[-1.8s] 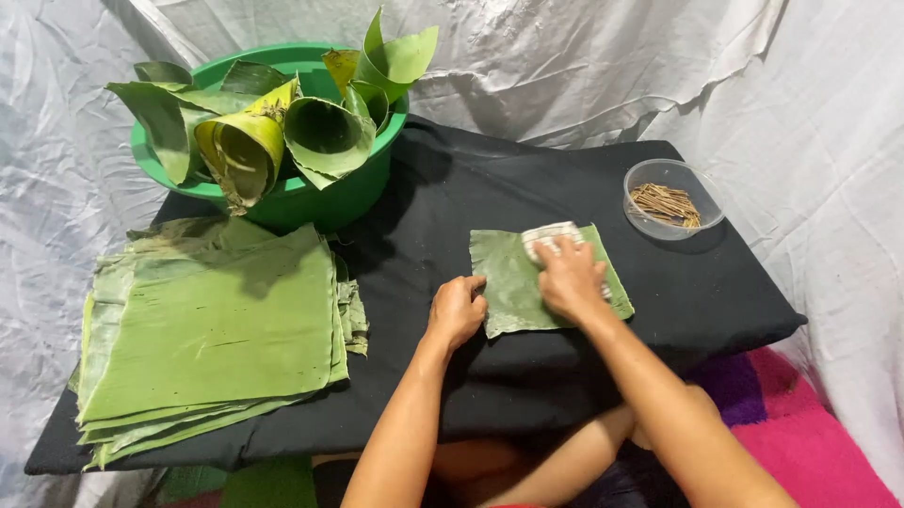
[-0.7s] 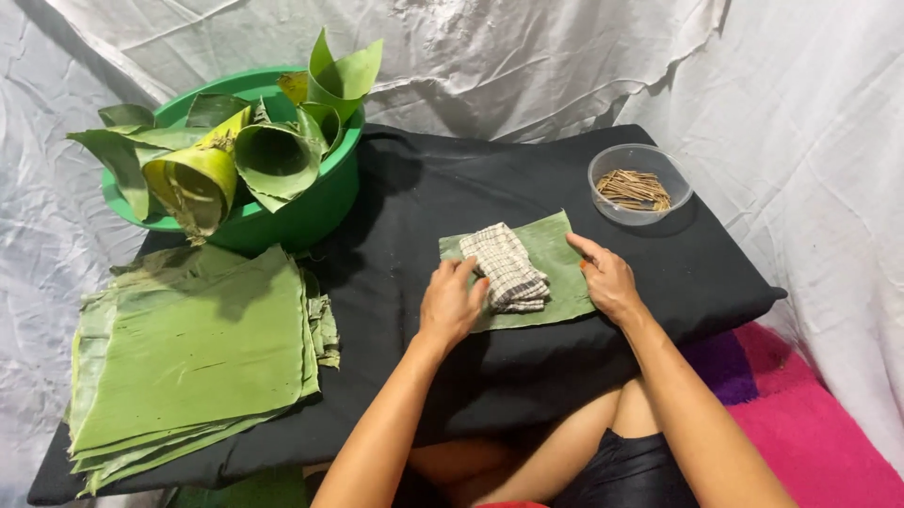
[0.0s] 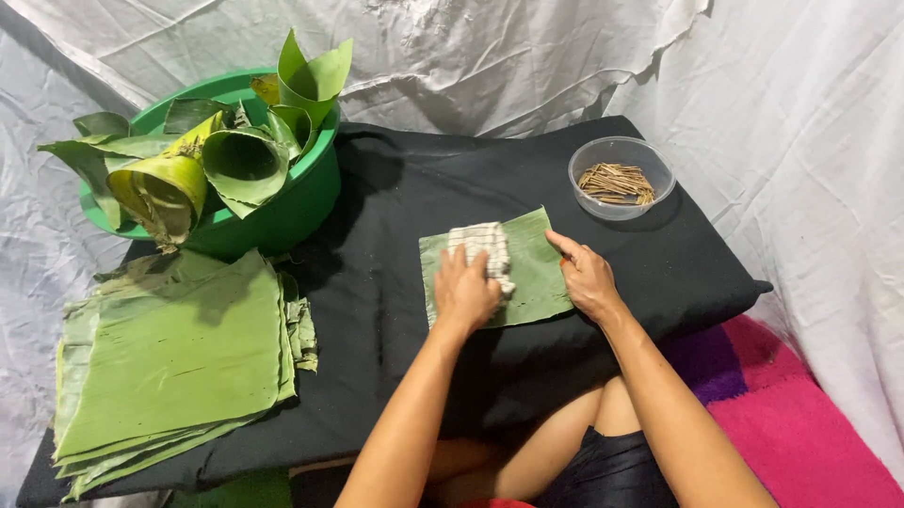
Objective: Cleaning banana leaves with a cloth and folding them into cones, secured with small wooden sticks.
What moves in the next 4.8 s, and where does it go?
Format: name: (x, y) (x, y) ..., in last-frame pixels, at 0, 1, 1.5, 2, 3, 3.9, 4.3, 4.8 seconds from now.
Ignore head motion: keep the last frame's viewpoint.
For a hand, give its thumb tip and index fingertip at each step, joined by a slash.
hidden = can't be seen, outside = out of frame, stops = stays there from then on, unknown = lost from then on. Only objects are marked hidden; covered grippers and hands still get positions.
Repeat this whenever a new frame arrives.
white checkered cloth: (482, 255) (471, 262) (441, 263) (484, 257) (476, 277) (476, 277) (465, 271) (513, 235)
green banana leaf piece: (508, 270) (500, 272) (494, 272) (494, 272) (486, 271) (478, 282) stops
left hand: (493, 282)/(485, 256) (503, 290)/(487, 257) (472, 291)/(455, 259) (511, 286)/(497, 254) (432, 289)/(424, 257) (420, 307)/(423, 286) (422, 308)/(423, 284) (415, 312)/(423, 283)
right hand: (565, 266)/(544, 235) (561, 265)/(544, 236) (559, 265)/(542, 237) (557, 265)/(541, 236) (553, 269)/(529, 242) (538, 273)/(527, 250) (442, 312)/(444, 272) (542, 268)/(513, 242)

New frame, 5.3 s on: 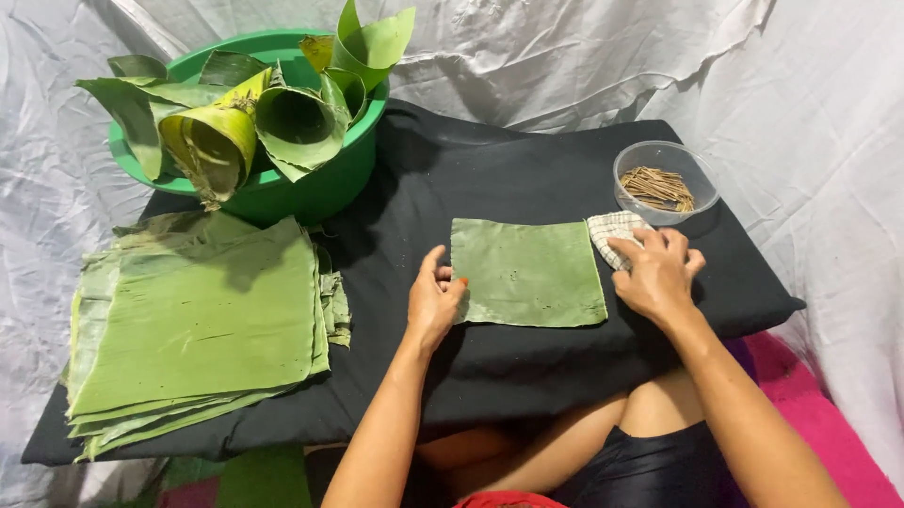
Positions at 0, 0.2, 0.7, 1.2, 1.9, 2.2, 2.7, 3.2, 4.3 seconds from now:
white checkered cloth: (624, 240) (638, 255) (638, 255) (638, 255) (621, 234) (488, 247) (507, 252) (569, 244) (588, 230)
green banana leaf piece: (527, 272) (529, 270) (518, 239) (515, 276) (518, 275) (519, 278) (509, 280) (516, 275) (516, 276)
left hand: (461, 286)/(438, 251) (456, 291)/(440, 249) (447, 265)/(456, 252) (460, 271)/(434, 235) (454, 288)/(448, 248) (458, 291)/(457, 255) (455, 288)/(454, 253) stops
right hand: (624, 275)/(611, 247) (583, 253)/(575, 233) (591, 179)/(582, 180) (566, 307)/(569, 302) (634, 266)/(616, 239) (519, 273)/(485, 256) (548, 280)/(512, 268) (595, 278)/(564, 255) (600, 258)/(582, 235)

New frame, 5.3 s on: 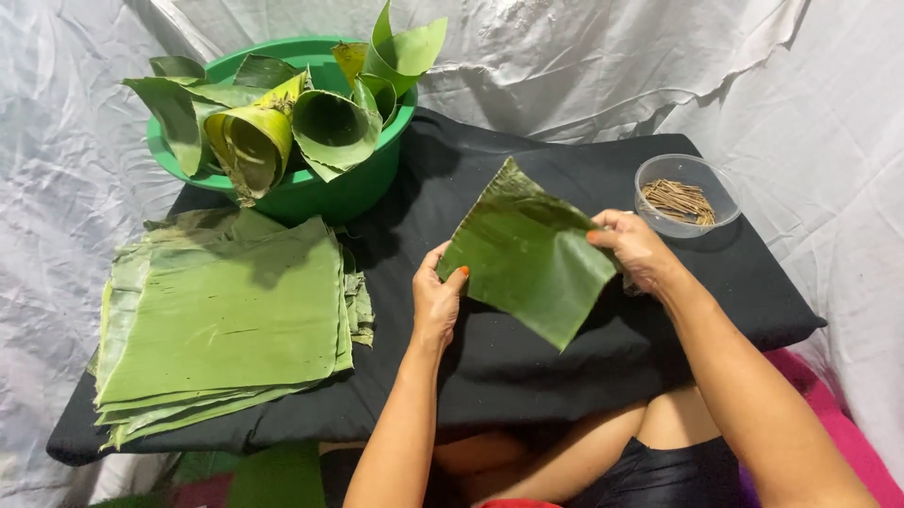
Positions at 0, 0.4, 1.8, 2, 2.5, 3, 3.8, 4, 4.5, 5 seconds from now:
white checkered cloth: (631, 284) (631, 284) (563, 245) (625, 240) (684, 271) stops
green banana leaf piece: (534, 254) (534, 279) (538, 311) (535, 301) (532, 282) (541, 282) (541, 291) (541, 295) (545, 284) (554, 292)
left hand: (465, 273)/(453, 244) (481, 277)/(481, 254) (481, 298)/(472, 262) (479, 290)/(477, 240) (497, 290)/(487, 247) (462, 293)/(476, 254) (475, 292)/(465, 246) (483, 289)/(473, 259) (476, 282)/(473, 263) (480, 276)/(482, 263)
right hand: (588, 237)/(586, 231) (549, 260)/(545, 216) (594, 266)/(567, 263) (633, 267)/(621, 242) (574, 232)/(561, 222) (604, 288)/(590, 282) (593, 262)/(609, 233) (580, 279)/(604, 229) (597, 260)/(595, 216) (633, 281)/(627, 272)

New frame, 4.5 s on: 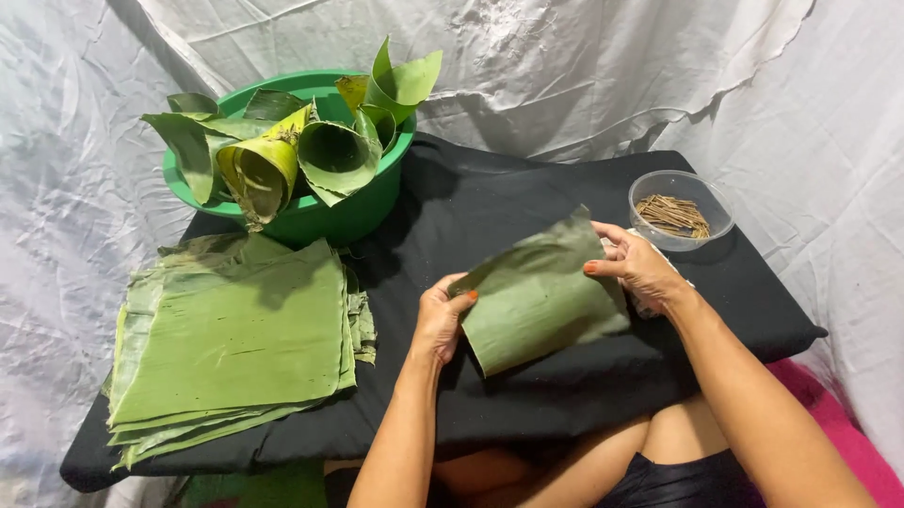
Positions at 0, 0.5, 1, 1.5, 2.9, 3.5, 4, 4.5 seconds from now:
green banana leaf piece: (541, 295) (550, 302) (544, 328) (529, 323) (532, 304) (548, 296) (567, 312) (556, 304)
left hand: (474, 294)/(471, 276) (477, 288)/(479, 275) (489, 298)/(493, 283) (484, 295)/(492, 280) (485, 283)/(482, 261) (492, 294)/(497, 275) (500, 302)/(501, 290) (505, 317)/(510, 296)
right hand: (590, 270)/(587, 228) (626, 290)/(620, 282) (610, 279)/(612, 270) (598, 262)/(586, 285) (592, 268)/(608, 260) (569, 301)/(577, 268) (568, 298)/(557, 274) (590, 291)/(577, 276)

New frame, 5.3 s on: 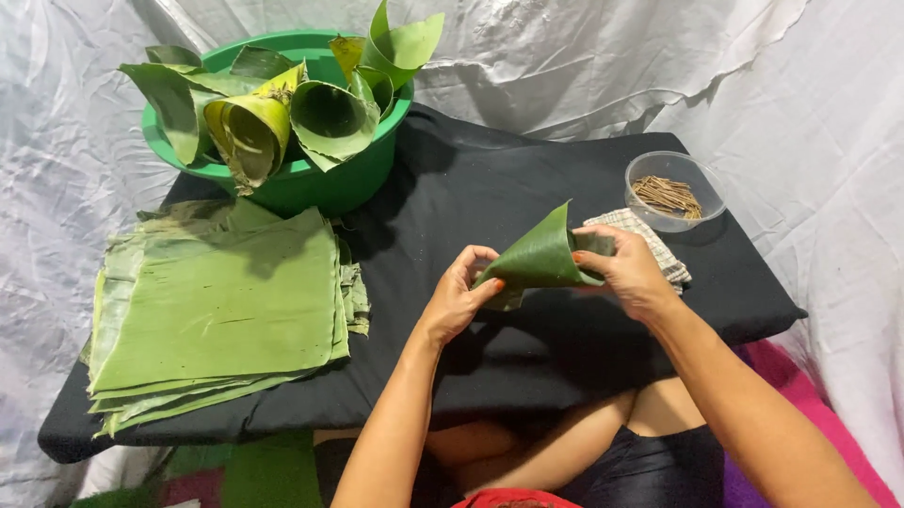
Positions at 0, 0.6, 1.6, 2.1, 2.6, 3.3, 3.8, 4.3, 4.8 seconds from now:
green banana leaf piece: (537, 258) (514, 215) (508, 243) (496, 238) (498, 266) (501, 257) (511, 260) (547, 240) (612, 195)
left hand: (507, 281)/(503, 254) (488, 263)/(482, 220) (502, 266)/(487, 241) (492, 261)/(487, 258) (479, 251)/(463, 235) (499, 276)/(487, 254) (501, 247)/(506, 251) (569, 251)/(547, 245) (649, 213)/(621, 206)
right hand: (568, 260)/(568, 234) (553, 232)/(574, 204) (520, 238)/(542, 219) (507, 285)/(518, 227) (534, 290)/(513, 254) (531, 290)/(538, 281) (529, 296)/(539, 288) (572, 272)/(579, 240) (670, 210)/(674, 193)

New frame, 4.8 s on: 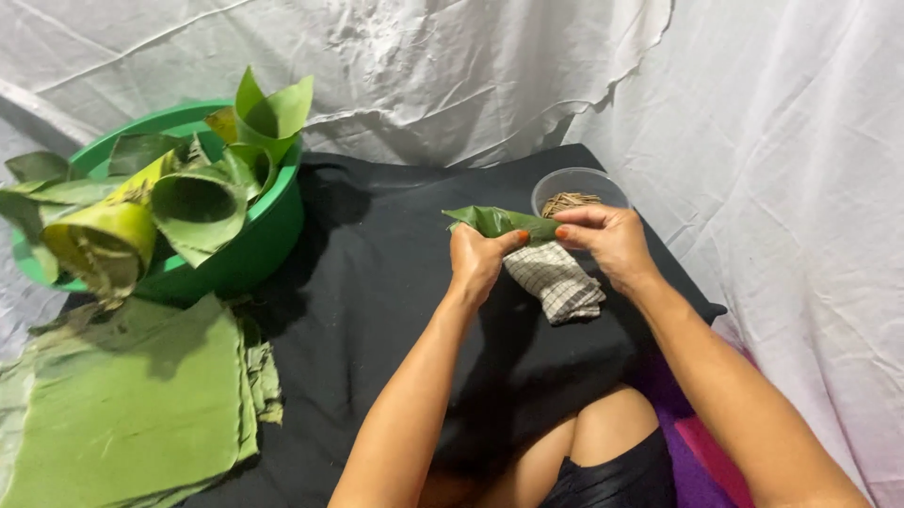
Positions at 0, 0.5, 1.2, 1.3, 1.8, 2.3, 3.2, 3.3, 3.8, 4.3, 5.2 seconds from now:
green banana leaf piece: (499, 224) (499, 214) (497, 213) (498, 214) (499, 216) (506, 218) (499, 235) (498, 236) (493, 249) (471, 266) (392, 329)
small wooden stick: hidden hidden hidden hidden (576, 206) (539, 233) (530, 249) (529, 251) (520, 261) (489, 273) hidden
left hand: (534, 238)/(511, 233) (522, 223)/(498, 223) (517, 221)/(492, 224) (516, 221)/(490, 224) (516, 221)/(492, 221) (523, 225)/(504, 231) (519, 239)/(506, 240) (518, 245)/(505, 243) (515, 259)/(496, 254) (457, 258)/(461, 259) (375, 370)/(363, 333)
right hand: (555, 231)/(558, 212) (594, 224)/(585, 224) (579, 216)/(582, 217) (581, 212)/(581, 212) (581, 213)/(581, 212) (550, 237)/(551, 234) (539, 247)/(538, 245) (538, 247)/(537, 246) (531, 264)/(531, 261) (527, 268)/(520, 246) (464, 328)/(462, 300)

